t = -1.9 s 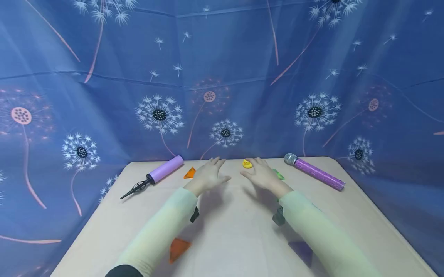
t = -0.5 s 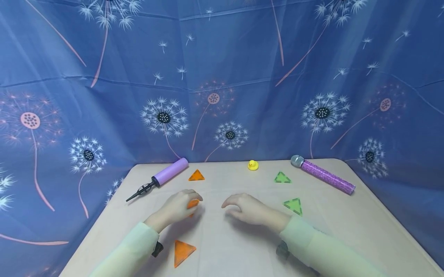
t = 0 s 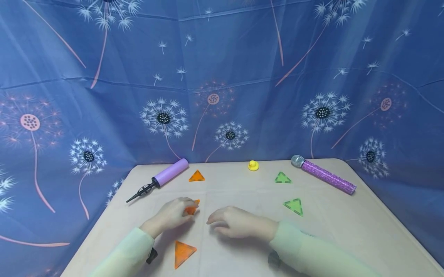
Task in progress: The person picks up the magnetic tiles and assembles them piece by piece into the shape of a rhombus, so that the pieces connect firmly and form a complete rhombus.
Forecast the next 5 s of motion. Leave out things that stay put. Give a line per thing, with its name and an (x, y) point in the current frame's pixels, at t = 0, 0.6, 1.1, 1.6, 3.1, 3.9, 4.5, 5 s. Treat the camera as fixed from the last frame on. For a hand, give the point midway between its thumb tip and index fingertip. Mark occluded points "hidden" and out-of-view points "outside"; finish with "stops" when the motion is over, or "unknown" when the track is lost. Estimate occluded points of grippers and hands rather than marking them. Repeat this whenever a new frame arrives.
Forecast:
orange triangular magnetic tile: (183, 252) (183, 252) (181, 253) (182, 253) (241, 212) (245, 211) stops
right hand: (215, 229) (199, 258) (195, 263) (196, 266) (250, 226) (251, 210) stops

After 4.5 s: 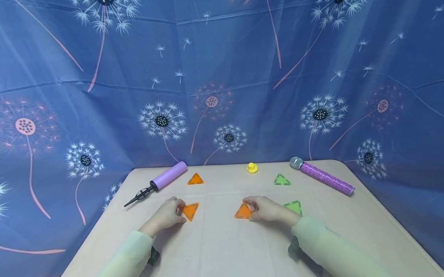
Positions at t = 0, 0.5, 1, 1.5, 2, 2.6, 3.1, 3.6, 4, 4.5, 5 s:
orange triangular magnetic tile: (190, 211) (191, 211) (192, 210) (202, 207) (215, 205) (226, 203) (230, 203) (233, 203) stops
left hand: (189, 216) (189, 218) (194, 217) (202, 209) (214, 206) (226, 205) (230, 207) (235, 209) (235, 211) (232, 213) (220, 202)

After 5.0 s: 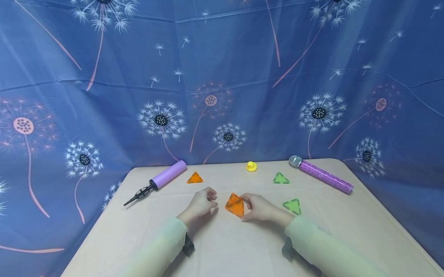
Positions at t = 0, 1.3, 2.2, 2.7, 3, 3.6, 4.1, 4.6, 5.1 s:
orange triangular magnetic tile: (195, 178) (198, 184) (202, 205) (201, 206) (201, 206) (209, 207) (217, 208) (224, 206) (228, 206)
left hand: (220, 201) (201, 199) (206, 218) (205, 206) (205, 207) (207, 207) (216, 210) (229, 208) (232, 204)

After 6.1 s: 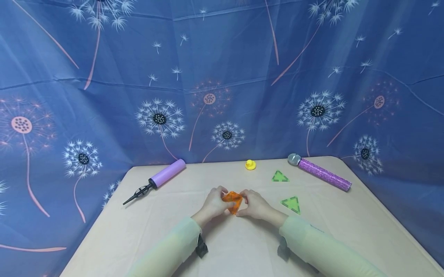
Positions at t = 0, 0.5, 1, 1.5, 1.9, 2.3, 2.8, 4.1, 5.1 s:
orange triangular magnetic tile: (232, 195) (231, 196) (213, 198) (205, 199) stops
orange triangular magnetic tile: (237, 205) (234, 205) (217, 207) (209, 208) stops
orange triangular magnetic tile: (229, 205) (227, 203) (209, 204) (201, 205) stops
green triangular magnetic tile: (292, 204) (292, 204) (292, 204) (292, 204) (292, 204) (293, 200) (286, 201) (248, 200) (250, 203)
left hand: (236, 201) (234, 204) (217, 207) (208, 207) (208, 207) (208, 207) (208, 206) (208, 207) (217, 226)
right hand: (242, 207) (245, 207) (249, 206) (271, 204) (283, 207) (286, 209) (280, 210) (245, 213) (287, 227)

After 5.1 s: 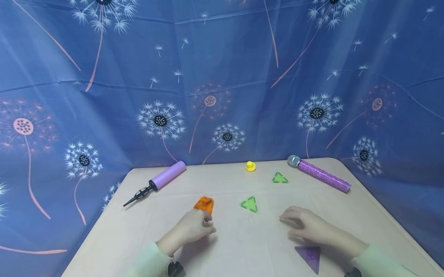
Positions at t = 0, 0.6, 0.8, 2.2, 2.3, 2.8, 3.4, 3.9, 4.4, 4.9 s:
green triangular magnetic tile: (250, 205) (250, 205) (251, 204) (242, 212) (243, 212) (241, 212) (243, 211) (246, 211) stops
purple triangular magnetic tile: (310, 256) (310, 256) (308, 255) (276, 217) (274, 214) (269, 203) (269, 203) (264, 197) (252, 197) (244, 201)
left hand: (218, 227) (254, 220) (257, 219) (249, 231) stops
right hand: (288, 228) (307, 259) (309, 260) (276, 219) (274, 216) (270, 206) (272, 205) (266, 198) (259, 196) (251, 201)

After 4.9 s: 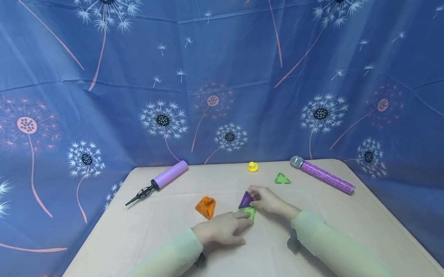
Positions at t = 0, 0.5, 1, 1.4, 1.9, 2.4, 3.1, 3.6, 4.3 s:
green triangular magnetic tile: (282, 179) (282, 179) (282, 179) (282, 179) (280, 180) (278, 192) (275, 204) stops
right hand: (253, 202) (252, 207) (262, 203) (279, 185) (285, 185) (283, 199) (280, 213) (278, 205) (279, 205)

